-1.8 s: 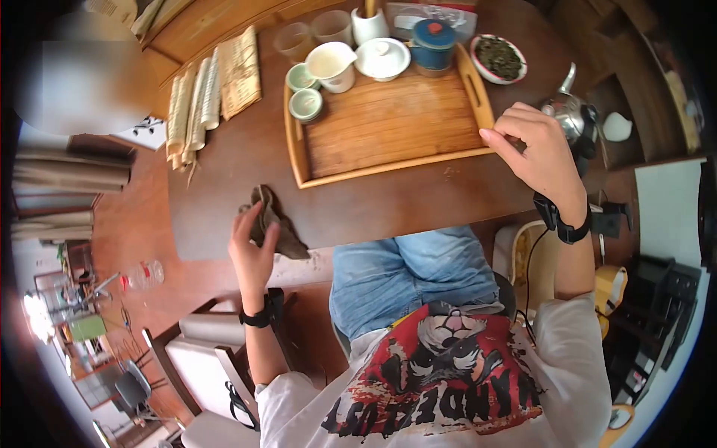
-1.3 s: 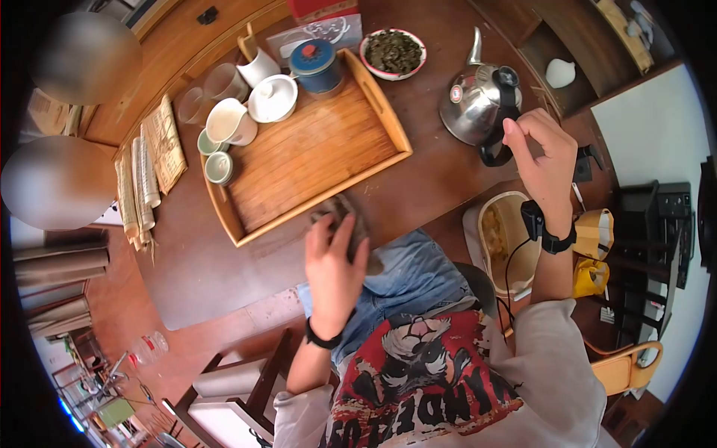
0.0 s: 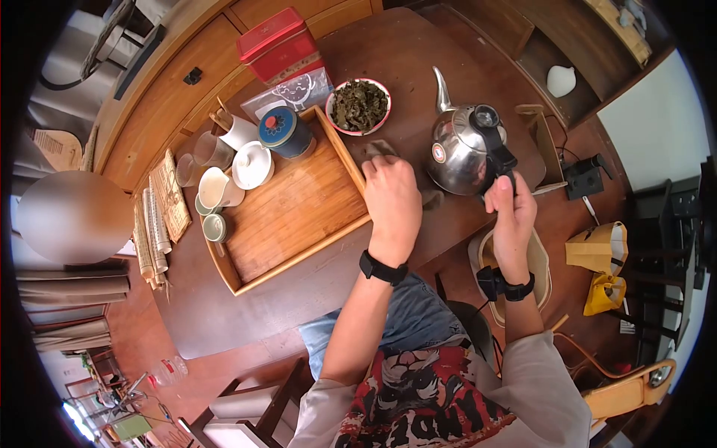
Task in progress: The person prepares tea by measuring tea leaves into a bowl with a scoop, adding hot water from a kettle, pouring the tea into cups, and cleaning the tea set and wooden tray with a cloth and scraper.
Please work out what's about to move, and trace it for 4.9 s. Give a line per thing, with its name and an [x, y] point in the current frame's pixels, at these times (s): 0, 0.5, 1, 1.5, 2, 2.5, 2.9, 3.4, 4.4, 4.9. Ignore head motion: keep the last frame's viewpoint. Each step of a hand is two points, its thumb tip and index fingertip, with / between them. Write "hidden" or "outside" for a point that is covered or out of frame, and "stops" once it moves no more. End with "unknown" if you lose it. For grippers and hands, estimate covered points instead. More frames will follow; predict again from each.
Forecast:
gray-brown cloth: [397, 170] [436, 148] [423, 221] [270, 309] [217, 245] [204, 232] [198, 240] stops
steel kettle with black handle: [466, 149] [550, 151] [529, 158] [471, 149] [455, 134] [449, 131] [449, 132] [449, 133] stops
small wooden scraper: hidden hidden hidden hidden hidden hidden [223, 119] [180, 180] [199, 281] [215, 325]
left hand: [404, 175]/[393, 169] [441, 153]/[440, 147] [427, 239]/[429, 214] [251, 321]/[243, 305] [196, 255]/[190, 242] [179, 212]/[172, 206] [216, 134]/[210, 127] [177, 194]/[177, 190] [192, 323]/[193, 317] [193, 329]/[195, 321]
right hand: [502, 176]/[490, 186] [588, 187]/[576, 205] [576, 188]/[565, 206] [532, 165]/[520, 181] [509, 144]/[499, 159] [500, 150]/[493, 171] [497, 151]/[488, 170] [493, 153]/[494, 156] [200, 285]/[205, 278] [220, 328]/[218, 322]

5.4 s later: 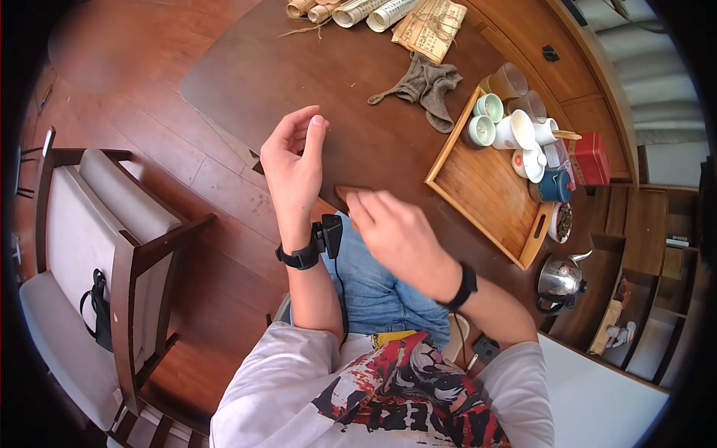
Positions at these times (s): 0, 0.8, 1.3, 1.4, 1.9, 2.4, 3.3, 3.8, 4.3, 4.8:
small wooden scraper: [347, 193] [385, 201] [374, 198] [403, 219] [509, 299] [427, 224] [518, 292] [490, 239] [416, 111] [375, 192]
left hand: [319, 117]/[317, 110] [317, 117]/[316, 110] [311, 119]/[309, 109] [323, 118]/[320, 109] [382, 128]/[378, 116] [370, 132]/[365, 117] [411, 143]/[407, 128] [387, 140]/[383, 123] [345, 131]/[343, 117] [328, 126]/[328, 114]
right hand: [365, 213]/[359, 195] [397, 221]/[394, 200] [401, 210]/[383, 200] [431, 238]/[413, 224] [522, 314]/[513, 301] [456, 232]/[437, 226] [530, 304]/[525, 291] [502, 248]/[499, 235] [427, 116]/[433, 121] [391, 207]/[391, 201]

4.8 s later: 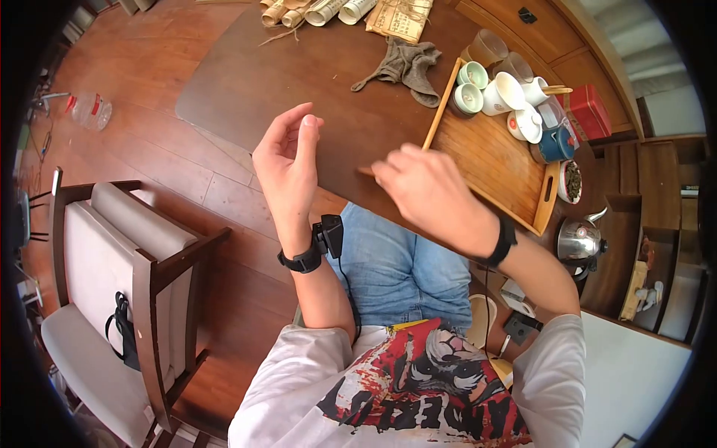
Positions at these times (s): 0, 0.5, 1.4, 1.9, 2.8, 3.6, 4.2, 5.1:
small wooden scraper: [367, 171] [309, 149] [450, 211] [347, 195] [489, 246] [525, 274] [551, 197] [516, 325]
left hand: [310, 114]/[310, 105] [260, 124]/[263, 115] [352, 118]/[353, 105] [303, 129]/[307, 113] [444, 143]/[437, 127] [465, 154]/[460, 138] [474, 154]/[467, 139] [500, 174]/[494, 156]
right hand: [385, 183]/[385, 177] [332, 152]/[323, 145] [474, 216]/[458, 207] [371, 194]/[353, 191] [508, 254]/[495, 246] [538, 284]/[533, 272] [555, 210]/[554, 201] [524, 334]/[520, 327]

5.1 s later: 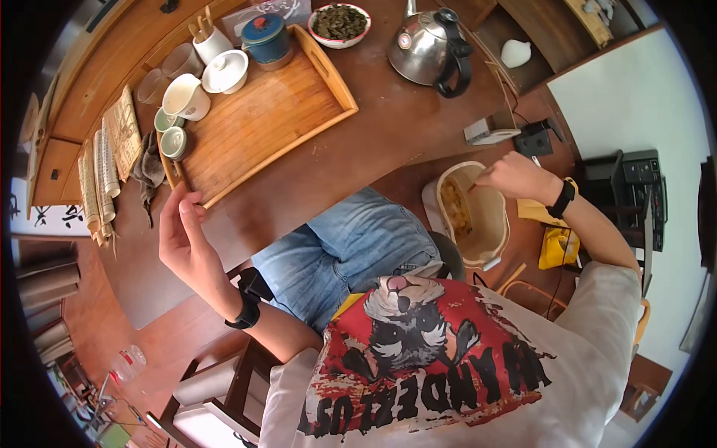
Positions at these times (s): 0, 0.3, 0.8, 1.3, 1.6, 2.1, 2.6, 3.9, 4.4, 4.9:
small wooden scraper: [476, 184] [463, 170] [383, 84] [384, 107] [460, 173] [385, 40] [361, 3] [134, 153] [136, 169] [143, 171]
left hand: [182, 201]/[182, 184] [180, 206]/[179, 190] [177, 211]/[175, 197] [178, 210]/[177, 194] [201, 195]/[198, 179] [364, 97]/[347, 36] [353, 48]/[331, 9] [156, 199]/[151, 192] [146, 190]/[148, 178] [143, 188]/[141, 176]
right hand: [494, 184]/[483, 180] [477, 168]/[470, 164] [397, 87]/[387, 80] [411, 110]/[392, 105] [483, 175]/[465, 165] [398, 37]/[391, 36] outside/[366, 0] [136, 146]/[140, 140] [135, 163]/[140, 163] [141, 167]/[145, 162]

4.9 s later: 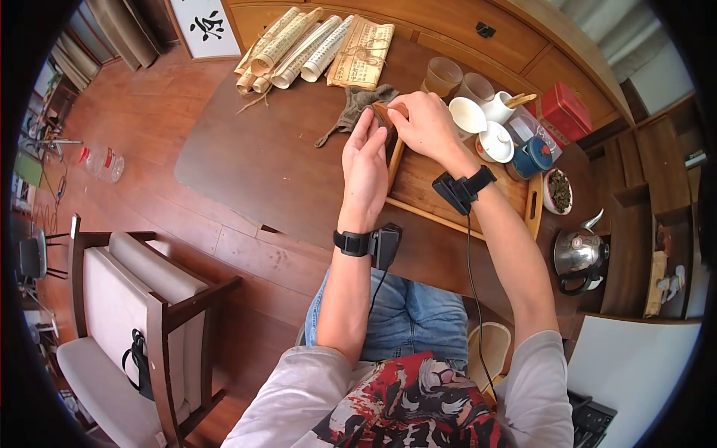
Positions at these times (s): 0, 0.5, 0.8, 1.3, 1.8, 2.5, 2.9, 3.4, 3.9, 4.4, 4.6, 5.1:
small wooden scraper: [385, 114] [391, 109] [385, 114] [391, 131] [379, 127] [388, 137] [392, 168] [352, 214] [467, 288] [544, 240] [538, 223] [531, 308]
left hand: [380, 127]/[372, 111] [353, 127]/[355, 112] [342, 124]/[353, 116] [329, 123]/[346, 117] [327, 125]/[352, 117] [327, 131]/[348, 119] [348, 149]/[379, 158] [277, 161]/[298, 180] [313, 157]/[335, 177] [373, 162]/[388, 182] [392, 166]/[403, 188] [436, 172]/[442, 200]
right hand: [393, 112]/[392, 111] [400, 104]/[398, 103] [396, 105]/[391, 111] [403, 122]/[399, 130] [401, 133]/[390, 122] [422, 151]/[402, 135] [429, 184]/[407, 167] [373, 221]/[363, 212] [485, 302]/[473, 284] [551, 253]/[551, 247] [546, 238]/[544, 230] [541, 316]/[542, 305]

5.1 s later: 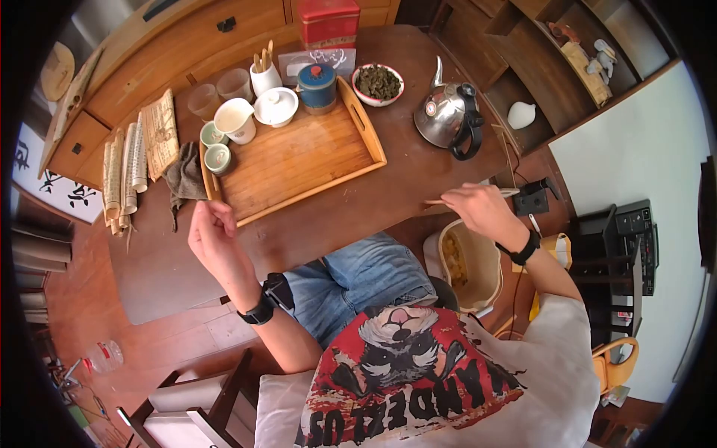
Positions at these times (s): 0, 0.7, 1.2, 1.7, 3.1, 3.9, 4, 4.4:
steel kettle with black handle: [447, 115] [447, 115] [447, 115] [447, 115] [442, 108] [427, 102] stops
small wooden scraper: [435, 202] [425, 181] [441, 163] [497, 219] [482, 183] [383, 136] [357, 133] [329, 112]
left hand: [198, 203]/[222, 213] [251, 203]/[274, 223] [288, 174]/[304, 199] [350, 169]/[359, 187] [458, 134]/[465, 144] [339, 177]/[338, 168] [317, 176]/[316, 168] [259, 194]/[258, 187]
right hand: [451, 200]/[444, 189] [446, 188]/[432, 178] [460, 176]/[454, 164] [496, 220]/[495, 212] [489, 187]/[488, 182] [401, 144]/[397, 128] [374, 141]/[367, 123] [341, 111]/[339, 109]

